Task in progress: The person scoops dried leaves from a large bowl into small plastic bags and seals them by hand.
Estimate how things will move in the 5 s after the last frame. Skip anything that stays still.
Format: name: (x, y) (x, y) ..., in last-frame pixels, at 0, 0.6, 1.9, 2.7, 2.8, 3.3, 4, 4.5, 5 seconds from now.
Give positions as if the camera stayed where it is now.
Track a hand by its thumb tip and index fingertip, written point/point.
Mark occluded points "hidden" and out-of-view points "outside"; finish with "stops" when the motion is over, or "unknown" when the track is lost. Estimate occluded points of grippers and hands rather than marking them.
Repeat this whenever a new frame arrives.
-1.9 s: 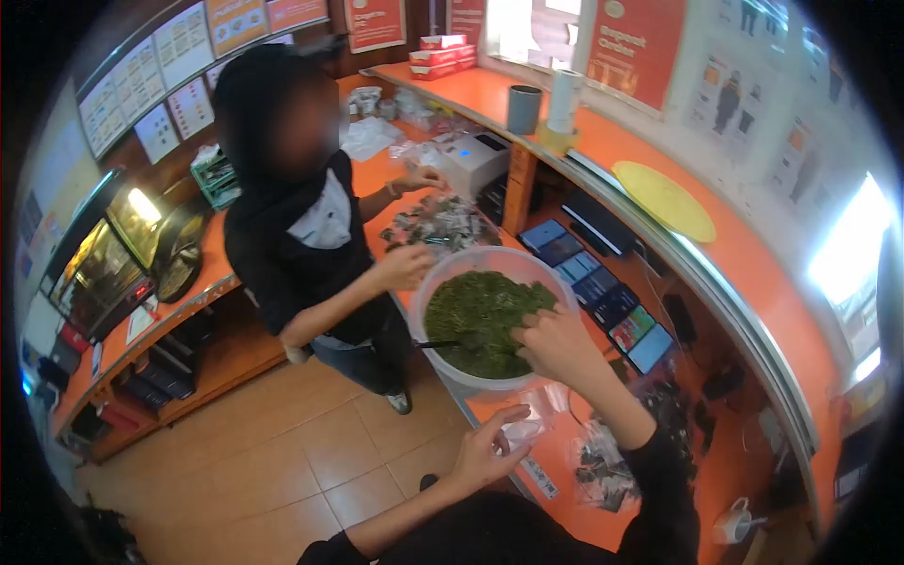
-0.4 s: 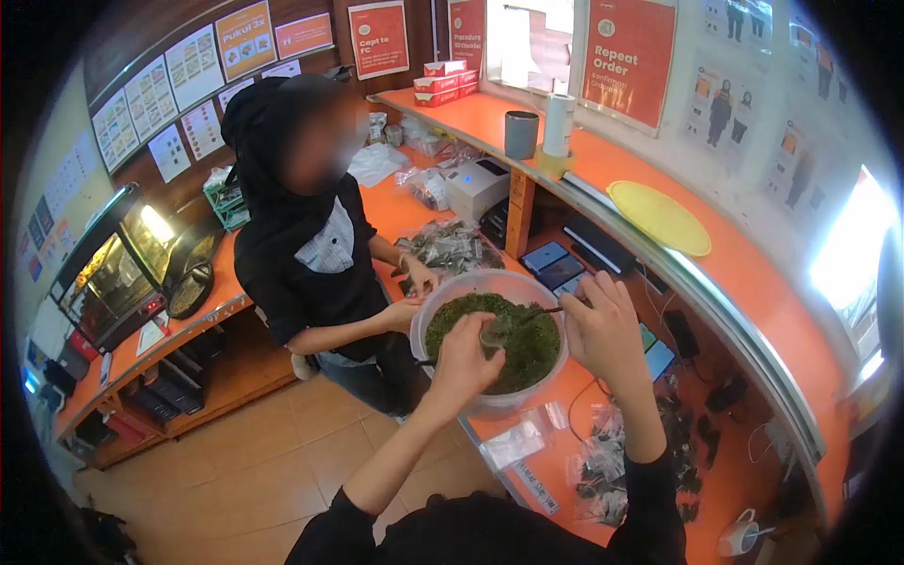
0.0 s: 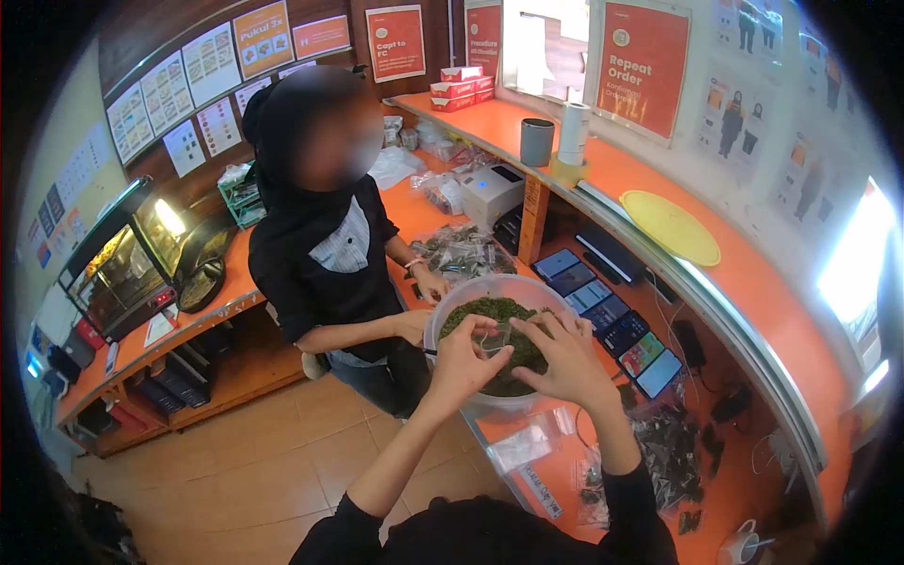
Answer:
small clear zip bag: (492, 343) (501, 372) (645, 424) hidden hidden hidden hidden hidden hidden
small clear zip bag: hidden hidden hidden (570, 417) (571, 415) (572, 439) (469, 452) (444, 450) (431, 454)
left hand: (508, 353)/(489, 324) (491, 360)/(486, 353) (557, 418)/(559, 408) (521, 457)/(524, 453) (534, 450)/(537, 439) (567, 433)/(568, 416) (479, 458)/(465, 433) (450, 460)/(428, 430) (444, 458)/(425, 430)
right hand: (529, 355)/(527, 335) (520, 362)/(526, 360) (660, 417)/(664, 416) (584, 416)/(585, 412) (587, 414)/(589, 409) (571, 444)/(577, 443) (470, 444)/(474, 442) (445, 434)/(450, 431) (492, 347)/(501, 333)

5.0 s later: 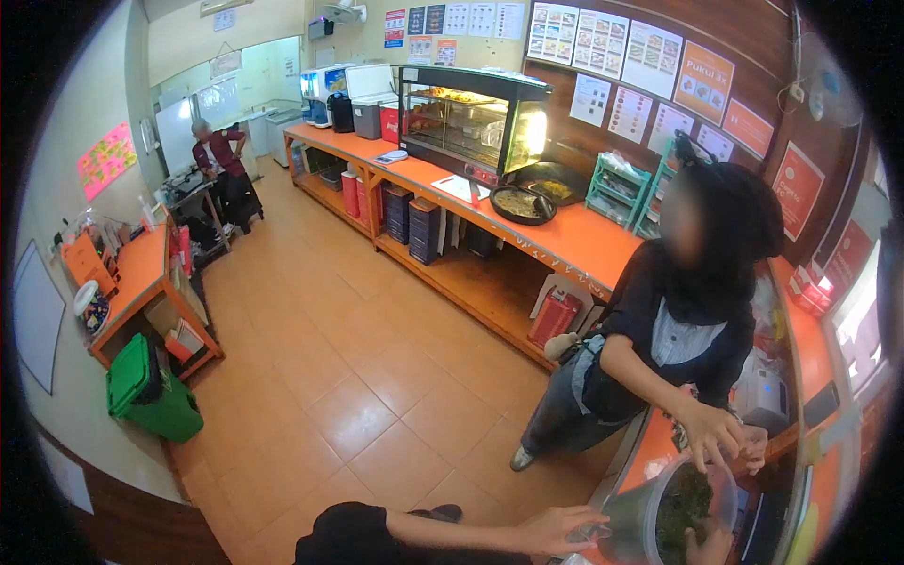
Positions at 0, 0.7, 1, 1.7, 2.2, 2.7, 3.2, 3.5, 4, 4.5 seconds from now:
black spoon: hidden hidden hidden (690, 536) (679, 530) (725, 518) hidden hidden hidden hidden
small clear zip bag: (588, 533) (574, 537) (571, 531) (612, 519) (716, 487) (701, 514) (701, 507) (709, 504) (708, 514) (701, 518)
left hand: (590, 545)/(607, 517) (579, 551)/(593, 526) (577, 547)/(589, 521) (621, 532)/(635, 503) (714, 503)/(728, 473) (694, 532)/(715, 497) (701, 511)/(712, 485) (708, 525)/(714, 496) (707, 498)/(704, 497) (703, 508)/(701, 504)
right hand: (699, 519)/(707, 516) (722, 523)/(725, 516) (680, 526)/(682, 524) (704, 536)/(708, 536) (694, 534)/(698, 532) (746, 531)/(749, 531) (696, 548)/(702, 539) (691, 526)/(716, 502) (714, 513)/(718, 515) (706, 516)/(712, 517)

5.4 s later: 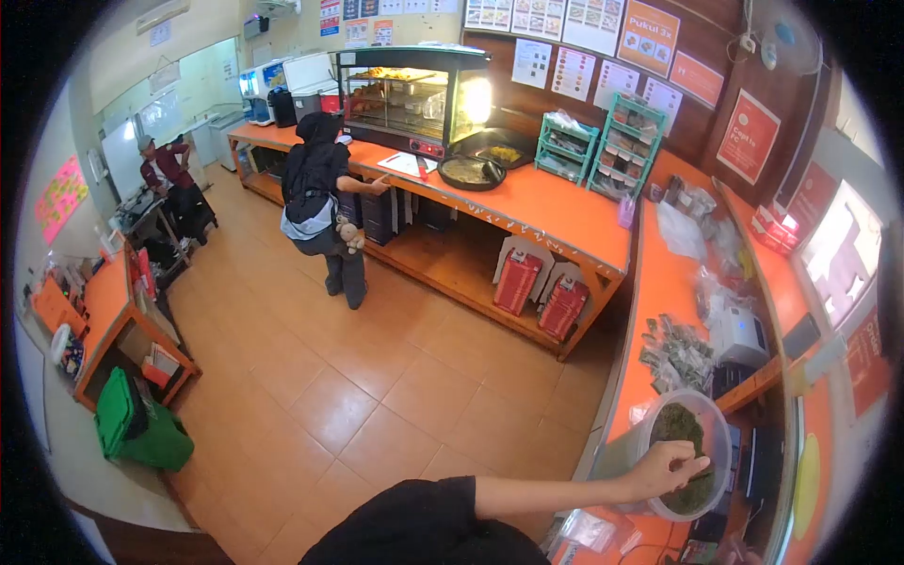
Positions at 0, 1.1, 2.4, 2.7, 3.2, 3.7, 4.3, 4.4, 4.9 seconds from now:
small clear zip bag: hidden hidden (607, 544) (619, 540) (620, 541) (621, 534) (613, 526) (611, 528) (599, 487)
left hand: (703, 456)/(686, 473) (630, 523)/(605, 535) (617, 532)/(618, 530) (609, 540)/(627, 517) (635, 527)/(631, 526) (639, 523)/(634, 521) (598, 525)/(598, 515) (600, 523)/(611, 502) (580, 500)/(600, 459)
right hand: (740, 542)/(739, 553) (622, 522)/(622, 521) (632, 543)/(626, 543) (640, 538)/(650, 542) (629, 547)/(628, 546) (620, 538)/(620, 537) (628, 527)/(628, 526) (627, 523)/(628, 520) (596, 485)/(598, 487)

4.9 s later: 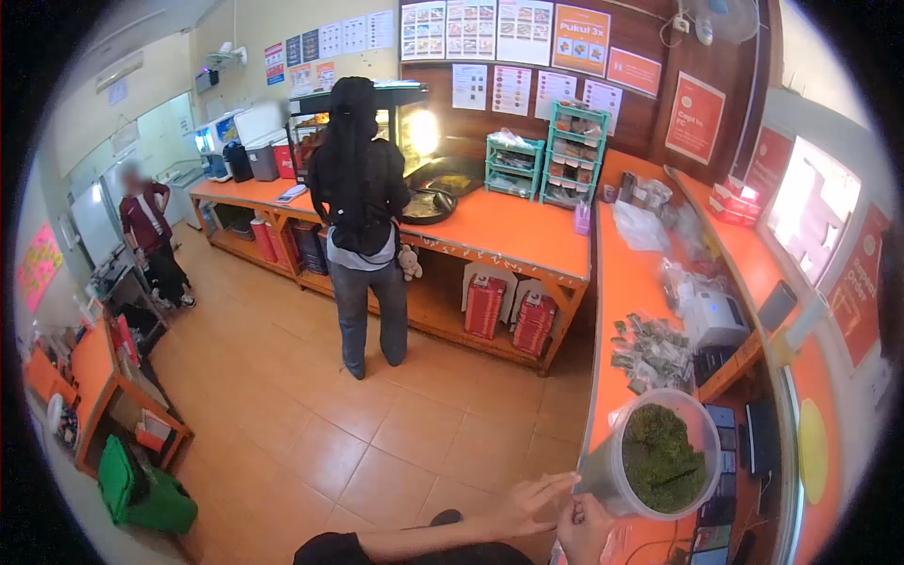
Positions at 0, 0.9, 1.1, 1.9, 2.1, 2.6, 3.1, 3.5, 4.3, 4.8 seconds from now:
black spoon: (677, 476) hidden hidden (672, 459) (680, 459) (700, 442) hidden hidden hidden hidden
small clear zip bag: (575, 501) (496, 484) (505, 483) (530, 435) (614, 409) (662, 458) (672, 436) (679, 457) (676, 461) (724, 531)
left hand: (559, 517)/(570, 475) (498, 478)/(500, 479) (503, 479)/(507, 476) (539, 446)/(526, 408) (625, 427)/(620, 380) (668, 471)/(674, 436) (678, 453)/(678, 420) (671, 442)/(670, 438) (669, 445)/(669, 444) (686, 460)/(688, 458)
right hand: (571, 500)/(574, 502) (670, 468)/(675, 455) (675, 479)/(674, 467) (681, 456)/(681, 458) (694, 455)/(694, 456) (726, 446)/(729, 442) (675, 473)/(689, 446) (687, 454)/(693, 454) (692, 466)/(697, 467) (736, 526)/(743, 524)

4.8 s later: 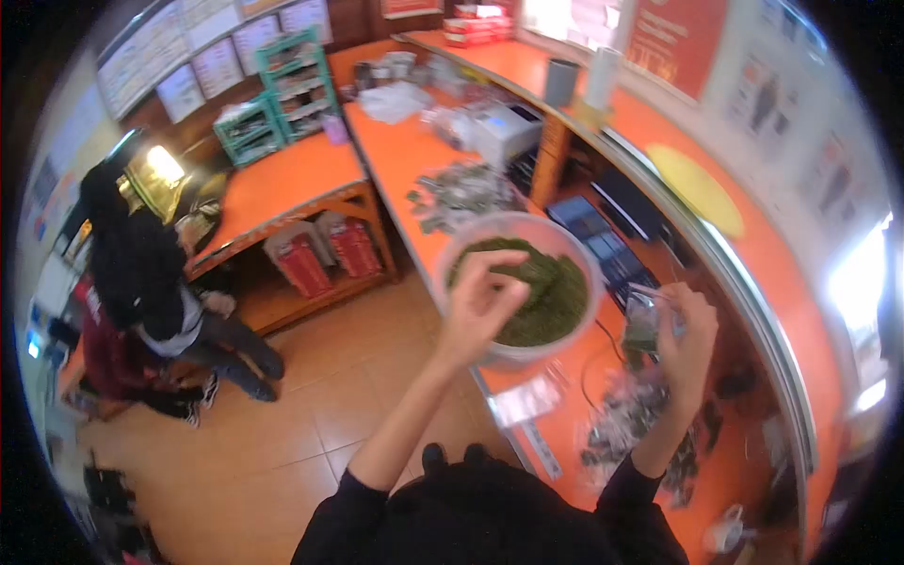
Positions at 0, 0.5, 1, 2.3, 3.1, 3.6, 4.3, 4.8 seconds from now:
black spoon: hidden (542, 291) (542, 291) (542, 291) (542, 291) (537, 281) (529, 267) (533, 281)
small clear zip bag: hidden (557, 379) (536, 396) (411, 417) (375, 414) (355, 403) (350, 406) (417, 265)
left hand: (518, 283)/(520, 279) (515, 393)/(505, 415) (525, 398)/(523, 391) (406, 426)/(387, 412) (382, 429)/(359, 409) (372, 408)/(346, 389) (369, 400)/(341, 387) (450, 274)/(423, 228)
right hand: (653, 309)/(660, 301) (569, 378)/(575, 372) (545, 405)/(554, 401) (419, 408)/(424, 405) (381, 410)/(381, 406) (523, 277)/(526, 259) (553, 260)/(548, 258) (558, 262)/(555, 263)

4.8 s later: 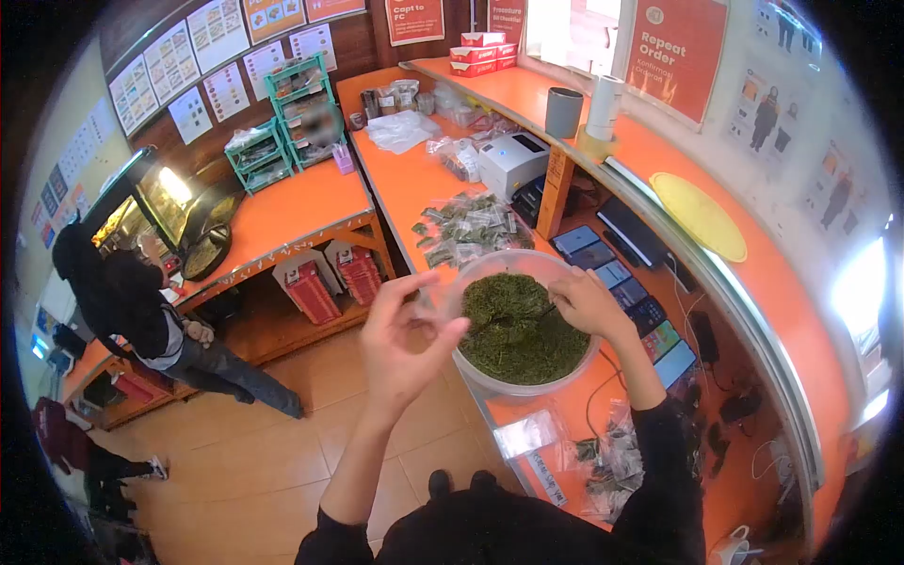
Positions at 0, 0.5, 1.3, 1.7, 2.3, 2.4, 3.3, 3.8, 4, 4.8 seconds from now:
black spoon: (537, 319) (558, 291) hidden hidden hidden (545, 332) stops
small clear zip bag: (422, 314) (526, 321) (514, 310) (515, 335) (592, 371) (608, 387) hidden hidden hidden hidden
stack of empty clear bags: (524, 434) (524, 434) (524, 434) (524, 434) (524, 434) (524, 434) (543, 429) (542, 431) (541, 430) (551, 421)
left hand: (454, 322)/(428, 277) (538, 339)/(520, 298) (522, 315)/(501, 291) (504, 319)/(504, 318) (581, 355)/(581, 352) (600, 368)/(600, 361) (543, 452)/(529, 409) (542, 454)/(527, 416) (542, 454)/(528, 417) (540, 454)/(546, 421)
right hand: (561, 300)/(558, 301) (588, 278)/(584, 273) (515, 324)/(524, 305) (526, 328)/(535, 326) (615, 374)/(625, 374) (638, 391)/(648, 393) (564, 424)/(564, 419) (544, 440)/(554, 429) (537, 440)/(543, 425) (579, 404)/(585, 403)

